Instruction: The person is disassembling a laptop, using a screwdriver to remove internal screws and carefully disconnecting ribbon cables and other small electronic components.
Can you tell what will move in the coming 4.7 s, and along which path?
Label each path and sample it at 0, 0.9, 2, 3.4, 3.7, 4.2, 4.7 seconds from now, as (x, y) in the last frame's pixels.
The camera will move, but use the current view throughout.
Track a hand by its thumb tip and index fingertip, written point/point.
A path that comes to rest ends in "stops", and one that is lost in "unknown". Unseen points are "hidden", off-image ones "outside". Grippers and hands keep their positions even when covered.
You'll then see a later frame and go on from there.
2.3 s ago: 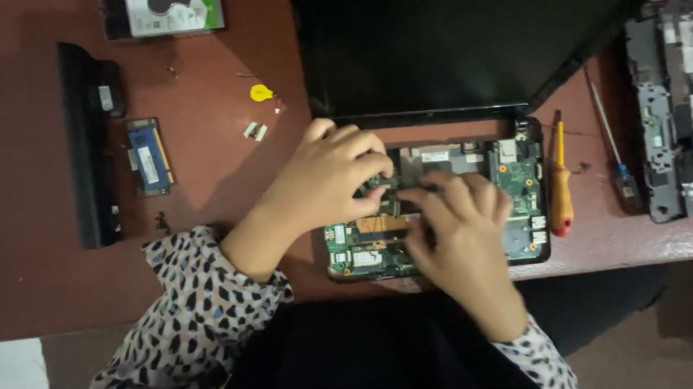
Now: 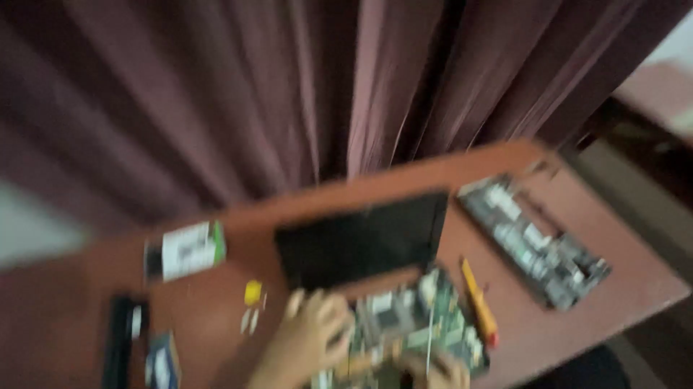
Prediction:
screwdriver with clear and blue handle: (429, 351) (433, 335) (414, 359) (502, 328) (509, 335) (510, 307) (493, 322)
left hand: (346, 339)/(347, 321) (355, 343)/(353, 331) (355, 341)/(354, 335) (253, 328)/(255, 312) (252, 282)/(247, 268) (243, 271)/(228, 274) (251, 281)/(243, 271)
right hand: (398, 372)/(398, 355) (429, 330)/(402, 325) (400, 358)/(385, 351) (494, 337)/(500, 338) (506, 335)/(514, 338) (512, 311)/(504, 313) (492, 350)/(470, 326)

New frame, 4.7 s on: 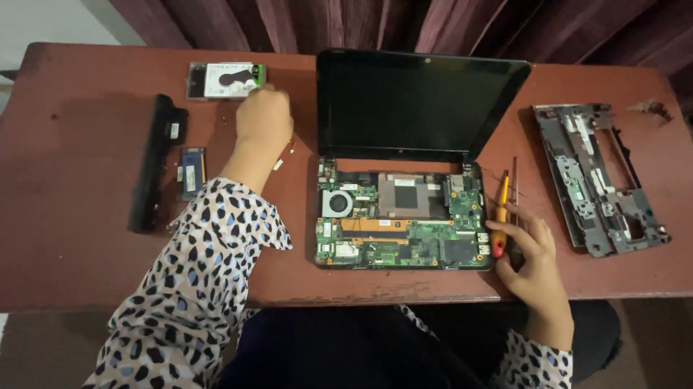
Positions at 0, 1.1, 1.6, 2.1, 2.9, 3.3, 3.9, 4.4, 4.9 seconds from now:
yellow screwdriver with red cap: (500, 218) (500, 214) (591, 239) (561, 359) (543, 358) (510, 322) (444, 184) (410, 166) (395, 166)
tiny screw: hidden hidden hidden (422, 282) (411, 278) (395, 265) hidden hidden hidden
left hand: (285, 119)/(281, 109) (362, 240)/(368, 237) (370, 241)/(373, 239) (418, 282)/(421, 275) (407, 273)/(413, 272) (394, 266)/(402, 258) (345, 194)/(348, 176) (353, 198)/(347, 178) (354, 199)/(349, 178)
right hand: (502, 259)/(487, 225) (520, 253)/(503, 232) (599, 261)/(613, 236) (534, 340)/(593, 353) (519, 349)/(586, 352) (459, 301)/(511, 296) (402, 184)/(416, 173) (376, 169)/(397, 146) (362, 165)/(377, 151)

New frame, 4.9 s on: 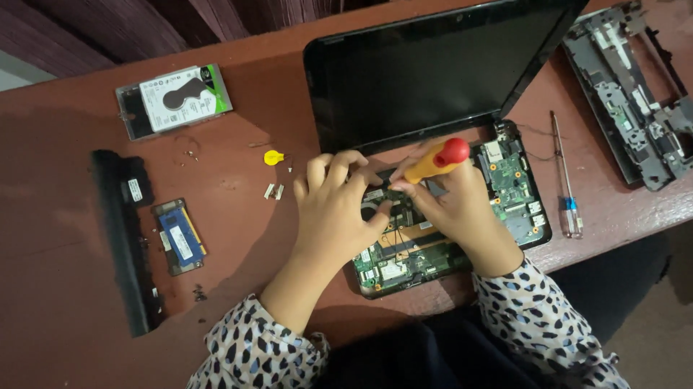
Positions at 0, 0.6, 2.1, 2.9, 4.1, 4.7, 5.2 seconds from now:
yellow screwdriver with red cap: (431, 164) (389, 183) (409, 169) (416, 175) (424, 166) (427, 165) (420, 166)
right hand: (392, 176)/(406, 154) (366, 194)/(385, 171) (395, 186)/(401, 152) (389, 187)/(397, 148) (393, 185)/(404, 139) (391, 172)/(413, 148) (389, 178)/(402, 144)

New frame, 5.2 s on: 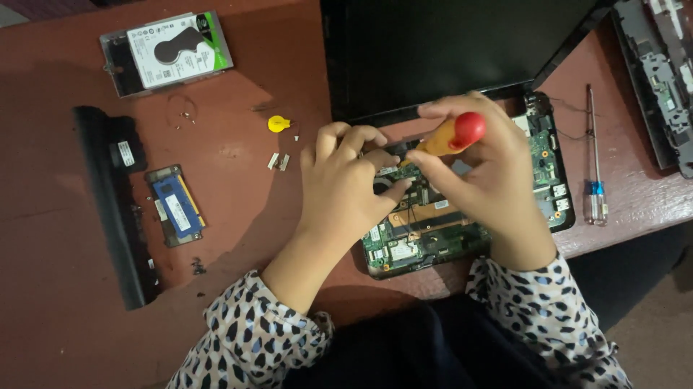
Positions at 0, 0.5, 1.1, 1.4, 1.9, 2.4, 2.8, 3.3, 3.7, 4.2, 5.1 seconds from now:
yellow screwdriver with red cap: (445, 139) (450, 146) (445, 143) (441, 147) (429, 142) (445, 136) (442, 141) (440, 145) (473, 141) (464, 169) (609, 243)
left hand: (406, 182)/(395, 161) (405, 180)/(392, 163) (407, 181)/(393, 164) (405, 182)/(394, 162) (403, 181)/(392, 161) (403, 183)/(393, 159) (404, 182)/(392, 160) (402, 182)/(391, 163) (293, 116)/(295, 93) (260, 101)/(257, 78) (377, 146)/(387, 160)
right hand: (409, 151)/(426, 112) (427, 161)/(443, 107) (409, 162)/(439, 110) (402, 164)/(441, 118) (416, 164)/(442, 100) (401, 145)/(458, 96) (417, 162)/(440, 101) (397, 160)/(457, 131) (432, 150)/(492, 119) (419, 176)/(479, 156) (569, 216)/(658, 231)

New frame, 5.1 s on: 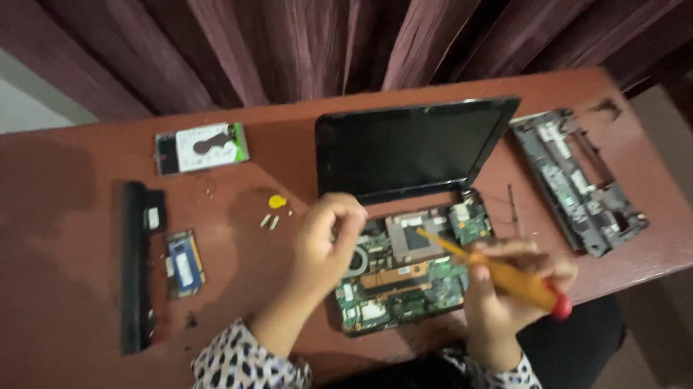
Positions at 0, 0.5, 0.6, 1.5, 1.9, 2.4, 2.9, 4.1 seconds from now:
yellow screwdriver with red cap: (504, 277) (483, 292) (488, 296) (476, 268) (456, 237) (430, 229) (420, 228) (426, 226)
left hand: (351, 209)/(358, 220) (380, 240)/(370, 232) (379, 242)/(361, 232) (386, 242)/(378, 226) (368, 241)/(374, 242) (360, 240)/(369, 247) (360, 242)/(371, 246) (361, 247)/(369, 246)
right hand: (477, 258)/(530, 268) (460, 284)/(513, 287) (463, 288)/(518, 290) (448, 265)/(501, 254) (433, 241)/(477, 222) (412, 238)/(444, 214) (397, 236)/(416, 213) (401, 236)/(421, 210)

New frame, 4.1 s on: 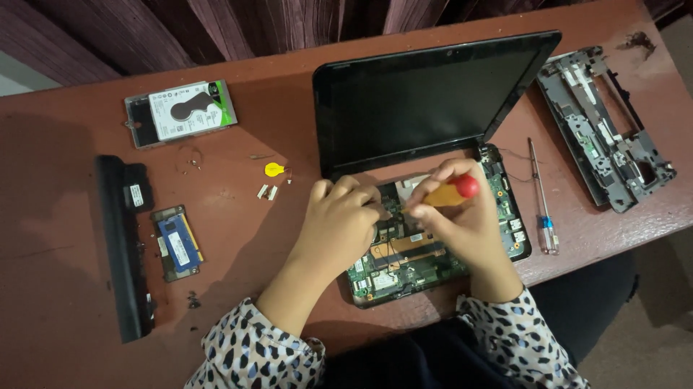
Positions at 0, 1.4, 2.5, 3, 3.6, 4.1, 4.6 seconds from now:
right hand: (416, 207)/(437, 177) (411, 206)/(429, 165) (421, 212)/(451, 162) (404, 203)/(439, 162) (404, 201)/(443, 167) (414, 208)/(449, 169) (424, 213)/(457, 171)

